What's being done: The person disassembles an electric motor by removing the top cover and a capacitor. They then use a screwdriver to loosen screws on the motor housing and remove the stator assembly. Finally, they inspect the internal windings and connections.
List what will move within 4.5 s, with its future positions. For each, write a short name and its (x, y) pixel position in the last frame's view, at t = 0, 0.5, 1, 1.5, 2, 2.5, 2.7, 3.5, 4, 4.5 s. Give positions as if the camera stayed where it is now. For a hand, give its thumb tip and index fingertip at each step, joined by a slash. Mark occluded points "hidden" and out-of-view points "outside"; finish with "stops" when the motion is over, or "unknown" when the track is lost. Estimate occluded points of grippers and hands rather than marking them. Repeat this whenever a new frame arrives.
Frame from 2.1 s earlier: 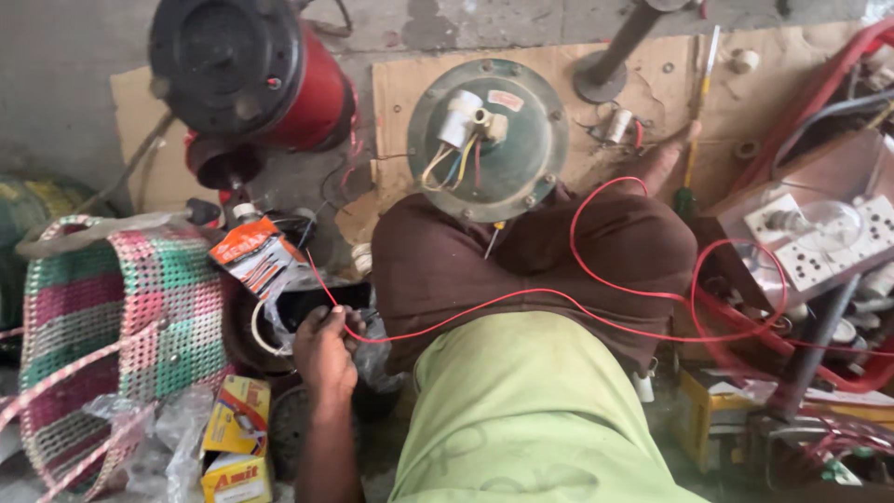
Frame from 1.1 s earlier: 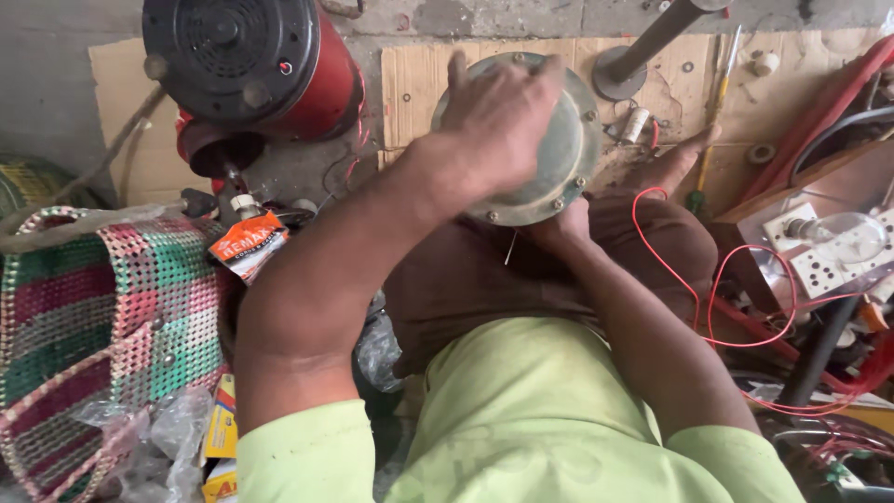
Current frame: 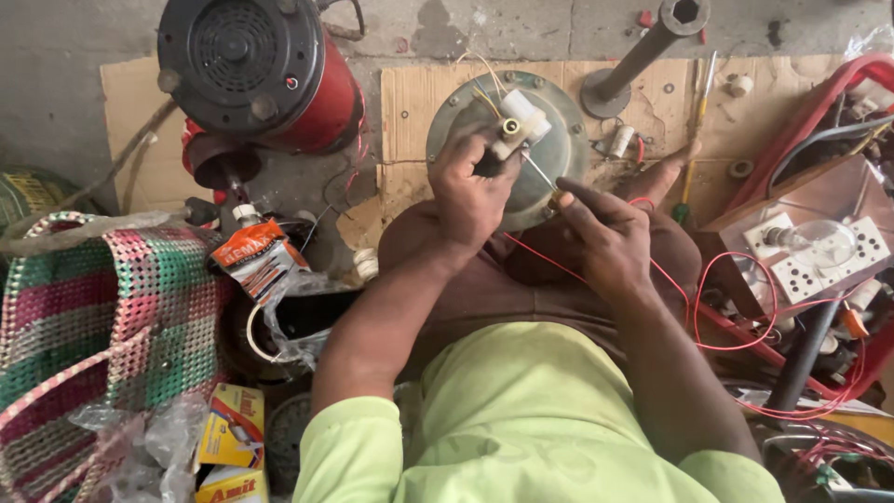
small yellow screwdriver: (553, 191) (550, 189) (545, 179) (552, 177) (565, 176) (563, 186) (571, 181) (564, 183) (567, 190) (572, 186)
left hand: (519, 149)/(500, 131) (517, 148)/(499, 135) (513, 149)/(486, 157) (518, 151)/(486, 154) (517, 146)/(489, 158) (521, 146)/(493, 158) (523, 147)/(493, 159) (525, 148)/(509, 137) (528, 157)/(499, 153) (527, 160)/(501, 154)
right hand: (569, 199)/(561, 184) (567, 180)/(541, 194) (550, 179)/(549, 174) (545, 183)/(551, 174) (558, 185)/(572, 176) (567, 181)/(562, 191) (570, 188)/(572, 180) (572, 188)/(566, 187) (577, 184)/(565, 190) (571, 187)/(570, 183)

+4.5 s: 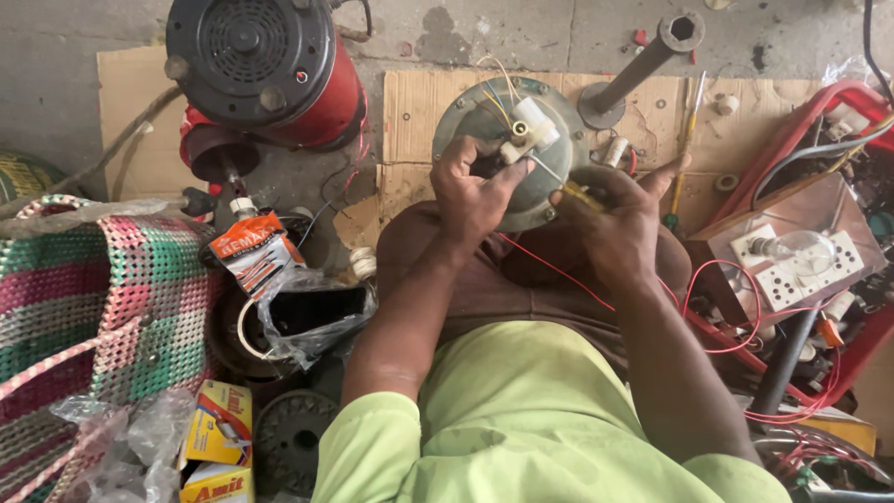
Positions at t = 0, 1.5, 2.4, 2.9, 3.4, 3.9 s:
white capacitor with bracket and wires: (532, 127) (358, 211) (361, 201) stops
small yellow screwdriver: (568, 187) (609, 172) hidden hidden hidden hidden
long screwdriver with green handle and yellow shaft: (684, 154) (684, 154) (684, 154) (698, 134) (712, 139) (878, 117)
left hand: (525, 160)/(501, 153) (367, 215)/(351, 214) (369, 170)/(362, 154) (539, 143)/(532, 112) (522, 148)/(545, 120) (548, 128)/(533, 104)
right hand: (568, 186)/(566, 184) (612, 162)/(612, 154) (643, 202)/(676, 195) (627, 208)/(638, 209) (673, 168)/(671, 173) (816, 103)/(828, 99)

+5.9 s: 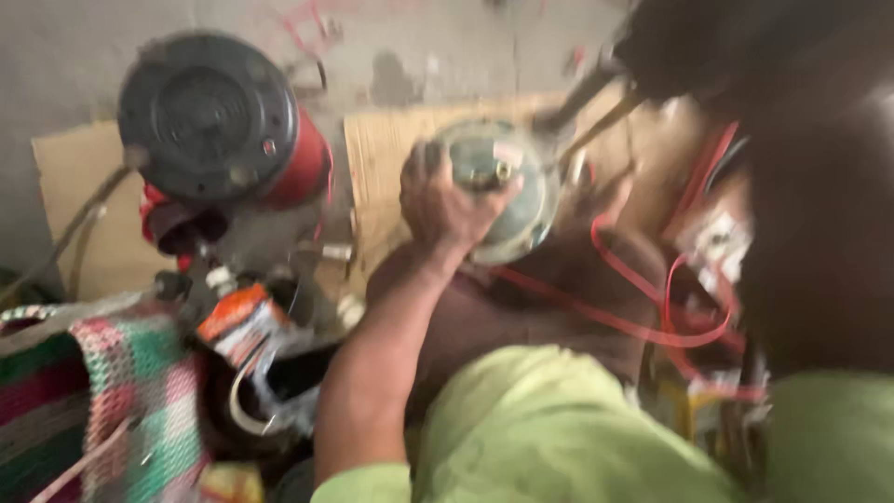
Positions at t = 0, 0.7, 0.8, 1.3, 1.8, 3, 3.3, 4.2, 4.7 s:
round green fan motor: (489, 189) (491, 190) (491, 186) (497, 190) (494, 190) (513, 157) (506, 174) (488, 191) (487, 191)
long screwdriver with green handle and yellow shaft: (615, 116) (709, 100) (716, 115) (720, 112) (648, 84) (647, 50) (708, 66) (708, 133) (701, 123)
left hand: (514, 184)/(442, 141) (518, 185)/(442, 124) (517, 185)/(446, 120) (528, 195)/(441, 132) (519, 186)/(434, 136) (598, 131)/(590, 96) (512, 231)/(533, 122) (515, 186)/(442, 117) (516, 186)/(441, 118)
right hand: (673, 5)/outside (717, 6)/outside (714, 0)/outside outside outside (627, 100)/(630, 37) (687, 88)/(674, 56) (762, 83)/(771, 59) (755, 89)/(772, 64)

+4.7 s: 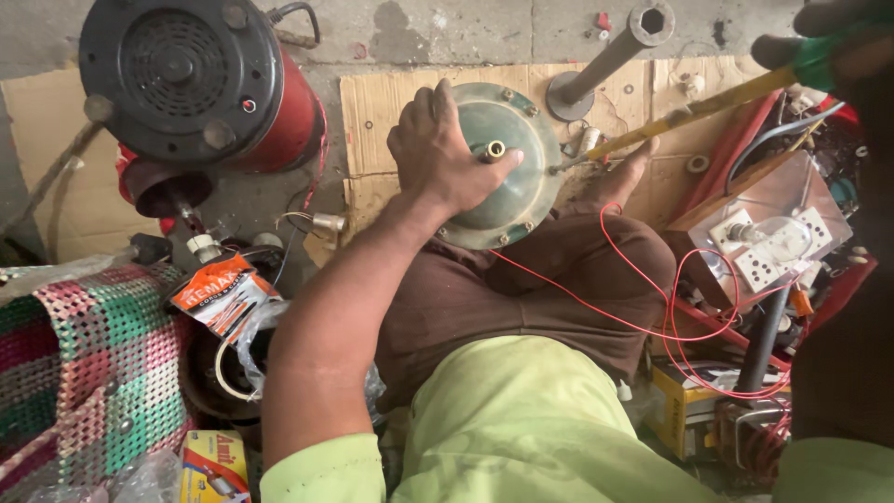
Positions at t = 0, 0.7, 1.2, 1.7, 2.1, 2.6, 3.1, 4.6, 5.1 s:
long screwdriver with green handle and yellow shaft: (726, 101) (723, 100) (720, 99) (687, 50) (659, 11) (693, 21) (725, 40) (747, 105) (732, 89)
left hand: (515, 160)/(437, 79) (519, 159)/(432, 72) (517, 159)/(427, 82) (655, 108)/(659, 41) (630, 79)/(592, 56) (523, 119)/(551, 55) (506, 209)/(469, 95) (521, 176)/(431, 89) (523, 160)/(435, 77)

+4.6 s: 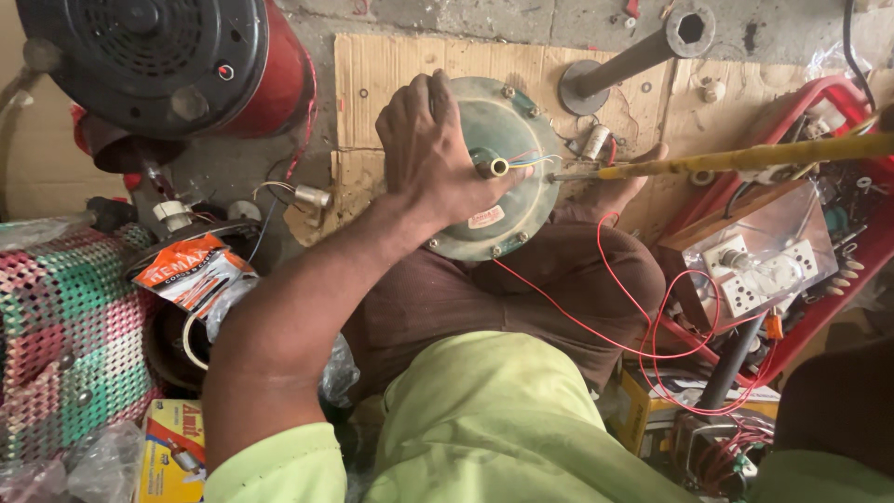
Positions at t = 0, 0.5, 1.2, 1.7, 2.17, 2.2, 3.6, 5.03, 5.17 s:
long screwdriver with green handle and yellow shaft: (768, 156) (756, 136) (739, 107) (720, 113) (724, 144) (725, 146) (749, 124) (735, 106) (729, 114)
left hand: (517, 179)/(432, 71) (522, 165)/(437, 61) (525, 178)/(461, 70) (667, 172)/(654, 143) (626, 180)/(664, 148) (630, 182)/(662, 158) (628, 159)/(645, 133) (563, 163)/(566, 155) (561, 166)/(559, 164)

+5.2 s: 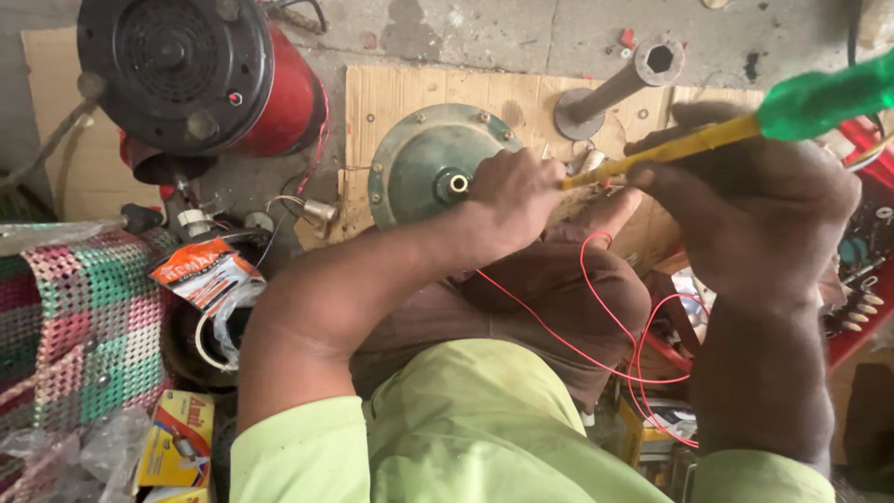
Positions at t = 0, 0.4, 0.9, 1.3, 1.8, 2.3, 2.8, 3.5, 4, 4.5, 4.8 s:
long screwdriver with green handle and yellow shaft: (691, 144) (767, 170) (831, 293) (832, 313) (712, 351) (589, 372) (596, 379) (600, 373) (549, 380) (525, 366) (532, 356)
left hand: (546, 189)/(546, 187) (544, 191)/(548, 187) (547, 189)/(544, 189) (532, 200)/(529, 203) (543, 97)/(528, 105) (426, 122)/(430, 110) (373, 224)/(377, 207) (368, 238)/(362, 230) (306, 193)/(305, 204) (332, 169)/(300, 178) (392, 226)/(349, 124)
right hand: (650, 173)/(686, 119) (760, 185)/(784, 157) outside (815, 325)/(804, 307) (716, 377)/(695, 347) (601, 393)/(585, 364) (600, 396)/(581, 373) (609, 389)/(596, 376) (561, 387)/(559, 385) (522, 372)/(520, 371) (521, 319)/(512, 306)

